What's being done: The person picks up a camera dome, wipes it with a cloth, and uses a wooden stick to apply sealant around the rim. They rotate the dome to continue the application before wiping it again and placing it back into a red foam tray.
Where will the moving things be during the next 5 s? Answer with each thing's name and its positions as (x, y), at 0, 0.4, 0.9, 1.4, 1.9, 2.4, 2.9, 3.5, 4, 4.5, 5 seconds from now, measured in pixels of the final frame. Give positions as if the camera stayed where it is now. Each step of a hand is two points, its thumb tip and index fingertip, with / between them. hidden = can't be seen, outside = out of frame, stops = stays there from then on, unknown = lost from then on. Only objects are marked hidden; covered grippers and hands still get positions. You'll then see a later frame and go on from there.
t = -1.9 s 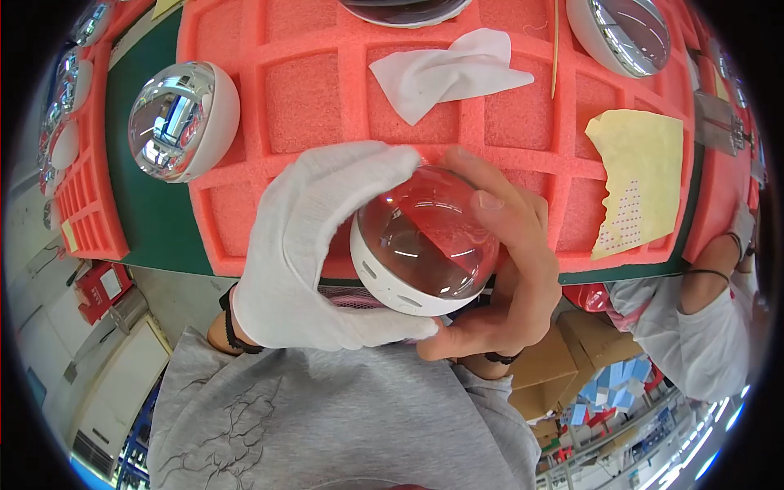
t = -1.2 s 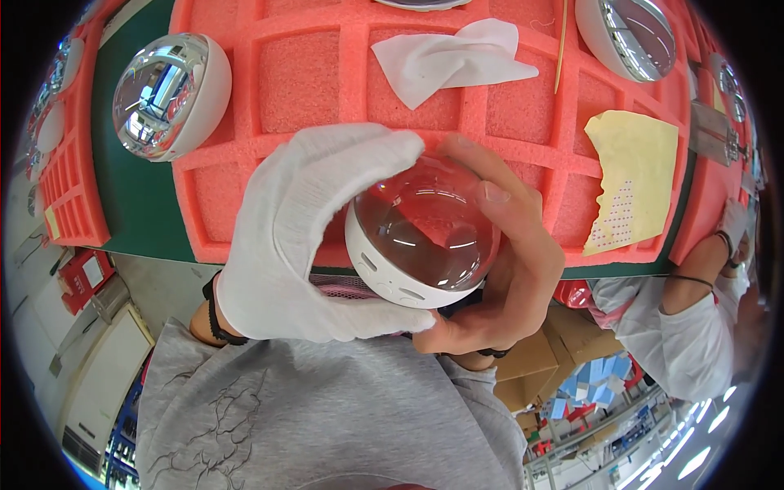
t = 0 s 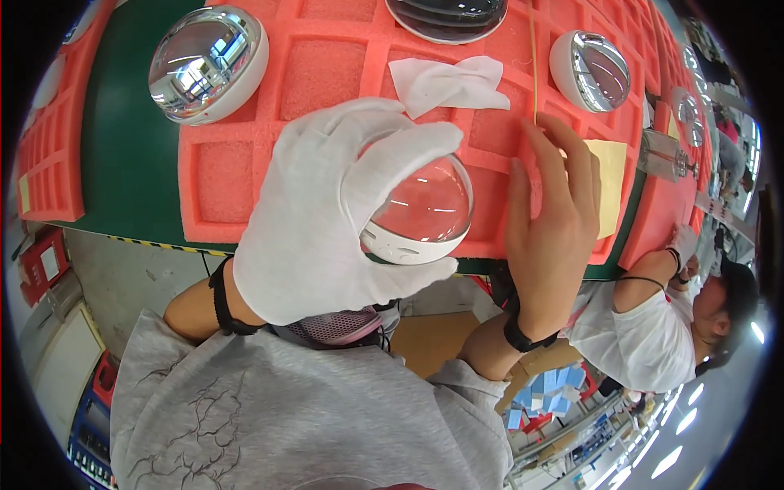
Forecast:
clear dome with white base: (414, 202) (416, 206) (423, 208) (426, 210) (424, 220) (422, 217) (417, 216) stops
thin wooden stick: (534, 67) (483, 143) (645, 275) (524, 308) (574, 273) (544, 270) (547, 253) (545, 259) (546, 274) (542, 270) (536, 274)
torn yellow sticker sheet: (608, 184) (593, 193) (581, 206) stops
left hand: (408, 259)/(450, 140) (404, 259)/(444, 138) (406, 266)/(450, 147) (415, 251)/(453, 154) (413, 279)/(460, 183) (423, 303)/(467, 168) (431, 307)/(468, 152) (421, 292)/(456, 148) (420, 276)/(458, 156) (420, 269)/(454, 163) (418, 254)/(453, 160)
right hand: (528, 162)/(529, 126) (539, 210)/(549, 191) (582, 237)/(580, 219) (456, 290)/(484, 281) (531, 278)/(534, 257) (523, 255)/(533, 241) (518, 251)/(521, 236) (529, 265)/(515, 234) (485, 278)/(483, 259) (487, 286)/(481, 253) (488, 287)/(479, 260)

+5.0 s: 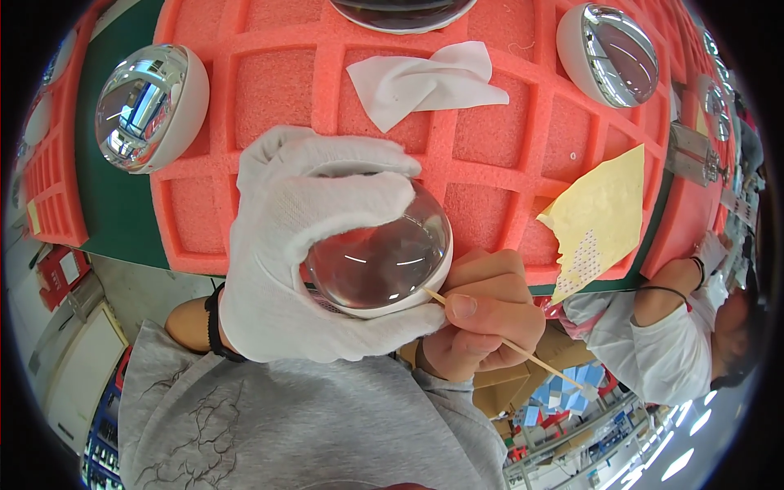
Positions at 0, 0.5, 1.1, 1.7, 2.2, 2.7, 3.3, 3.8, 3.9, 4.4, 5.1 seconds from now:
clear dome with white base: (380, 249) (379, 250) (380, 251) (377, 250) (381, 248) (384, 250) (395, 255) (390, 266) (390, 260) (381, 255) (393, 264)
thin wooden stick: (508, 343) (507, 328) (515, 324) (506, 340) (528, 313) (505, 358) (517, 358) (516, 349) (519, 345) (521, 342) (530, 350)
left hand: (398, 281)/(407, 190) (398, 303)/(407, 184) (392, 302)/(412, 187) (401, 294)/(400, 193) (410, 307)/(419, 191) (412, 314)/(419, 203) (409, 302)/(437, 206) (395, 303)/(441, 259) (394, 306)/(440, 261) (389, 309)/(429, 248) (406, 301)/(451, 287)
right hand: (460, 337)/(455, 301) (463, 312)/(466, 284) (467, 302)/(468, 277) (468, 308)/(453, 283) (501, 374)/(484, 322) (502, 408)/(471, 352) (468, 284)/(476, 270) (474, 285)/(477, 275) (476, 284)/(478, 273) (481, 277)/(477, 264) (483, 275)/(479, 262)

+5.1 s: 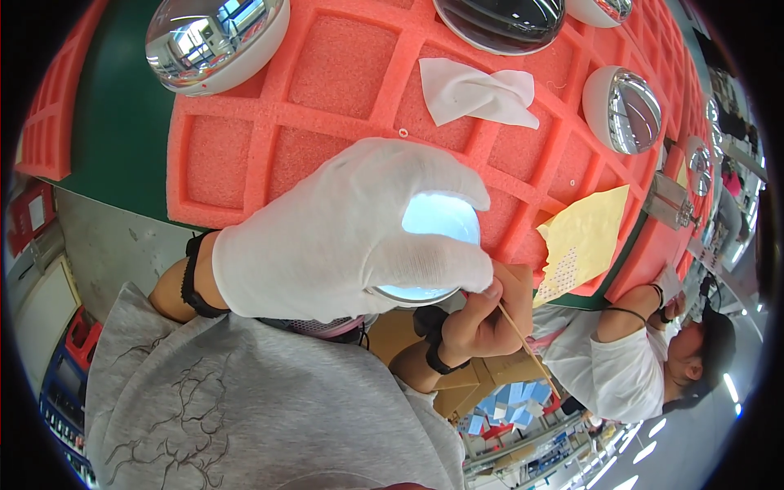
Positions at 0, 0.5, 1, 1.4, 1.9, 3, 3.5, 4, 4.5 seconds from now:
clear dome with white base: (426, 244) (428, 238) (427, 227) (427, 229) (428, 241) (427, 262) (441, 263) (428, 259) (423, 242)
left hand: (424, 282)/(486, 267) (428, 281)/(488, 243) (427, 313)/(493, 229) (423, 307)/(495, 223) (420, 314)/(496, 202) (418, 312)/(496, 252) (433, 291)/(519, 263) (433, 286)/(527, 227) (422, 294)/(490, 224)

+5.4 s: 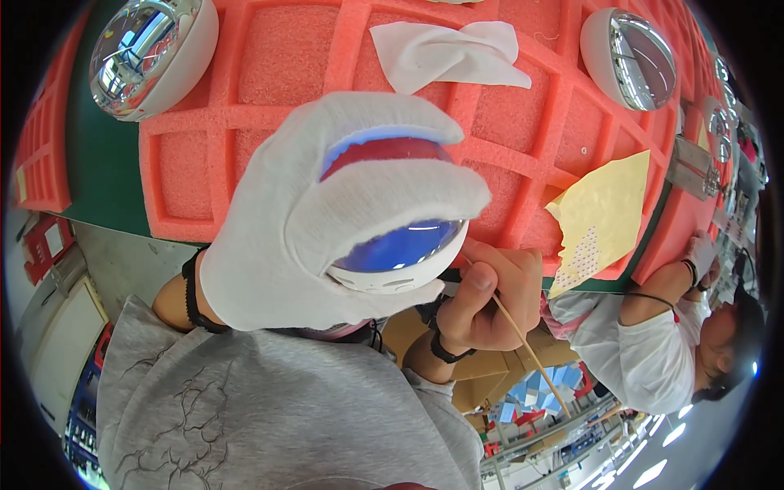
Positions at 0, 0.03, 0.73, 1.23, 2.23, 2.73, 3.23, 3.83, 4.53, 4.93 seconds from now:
clear dome with white base: (396, 218) (396, 218) (399, 228) (400, 227) (400, 243) (373, 237) (387, 232) (381, 247) (377, 256) (385, 247)
thin wooden stick: (522, 338) (522, 337) (525, 338) (525, 340) (489, 341) (457, 326) (455, 294) (398, 320) hidden hidden
left hand: (398, 277)/(454, 185) (399, 278)/(455, 187) (402, 277)/(462, 186) (406, 275)/(464, 185) (396, 295)/(477, 223) (375, 299)/(446, 195) (393, 269)/(452, 243) (402, 278)/(472, 220) (412, 270)/(462, 226) (421, 259)/(472, 214)
right hand: (472, 253)/(473, 243) (472, 253)/(473, 243) (474, 254)/(474, 245) (473, 253)/(475, 244) (464, 353)/(470, 284) (448, 294)/(469, 264) (444, 309)/(477, 274) (405, 313)/(422, 290) (387, 338)/(414, 307) (400, 323)/(414, 302)

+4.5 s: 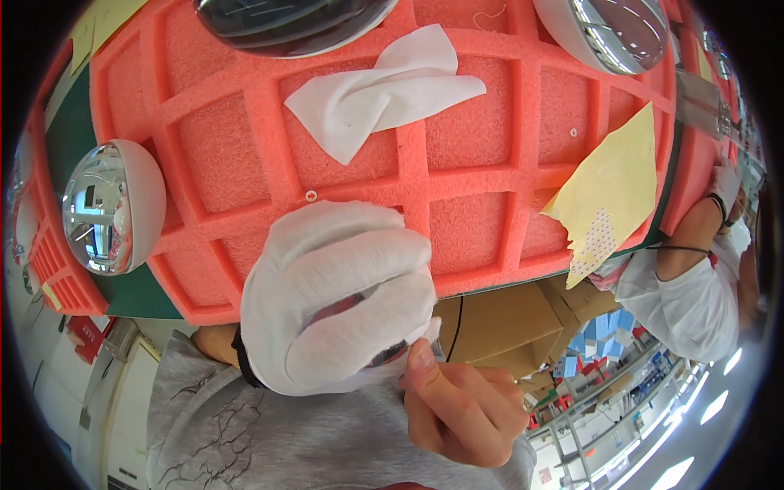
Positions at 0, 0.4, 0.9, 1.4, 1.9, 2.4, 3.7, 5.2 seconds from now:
clear dome with white base: (368, 316) (369, 311) (372, 302) (378, 298) (393, 293) (386, 303) (370, 286) (374, 294)
thin wooden stick: hidden hidden (452, 331) (423, 336) (444, 339) (433, 346) (409, 327) (406, 338)
left hand: (411, 307)/(430, 286) (415, 297)/(434, 277) (404, 323)/(419, 277) (404, 327)/(423, 273) (414, 308)/(438, 271) (409, 313)/(443, 285) (391, 302)/(415, 268) (375, 357)/(427, 298)
right hand: (403, 367)/(413, 347) (411, 353)/(410, 345) (438, 336)/(449, 307) (418, 335)/(428, 315) (426, 340)/(432, 320) (422, 343)/(431, 324) (406, 328)/(420, 306) (394, 344)/(402, 342)

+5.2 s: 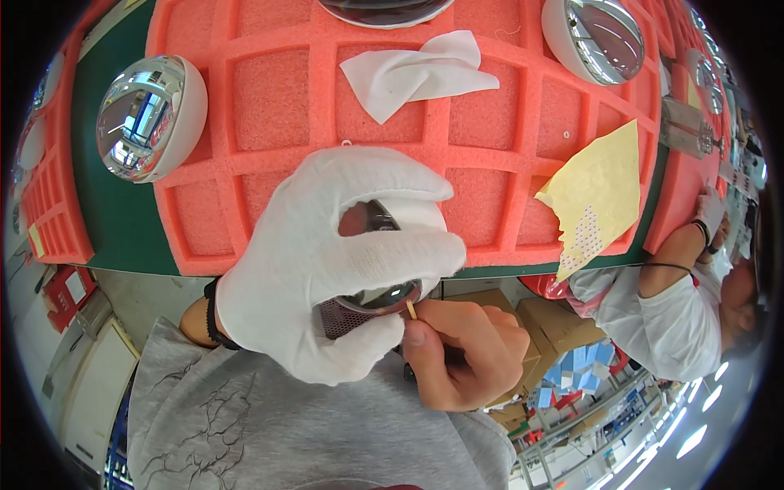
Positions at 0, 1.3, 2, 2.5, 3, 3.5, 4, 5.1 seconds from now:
clear dome with white base: (390, 251) (393, 244) (387, 250) (392, 255) (397, 291) (412, 262) (406, 274) (402, 260)
thin wooden stick: (410, 310) (409, 308) (414, 319) (417, 326) (428, 332) (438, 339) hidden (430, 313)
left hand: (380, 323)/(443, 253) (374, 302)/(445, 273) (383, 306)/(439, 255) (416, 343)/(451, 260) (424, 315)/(458, 279) (426, 296)/(465, 266) (408, 312)/(463, 265) (412, 313)/(462, 263)
right hand: (396, 318)/(407, 311) (407, 323)/(409, 322) (411, 320)/(409, 319) (414, 338)/(405, 344) (432, 339)/(417, 350) (437, 348)/(417, 359) (425, 339)/(419, 344) (426, 326)/(416, 325)

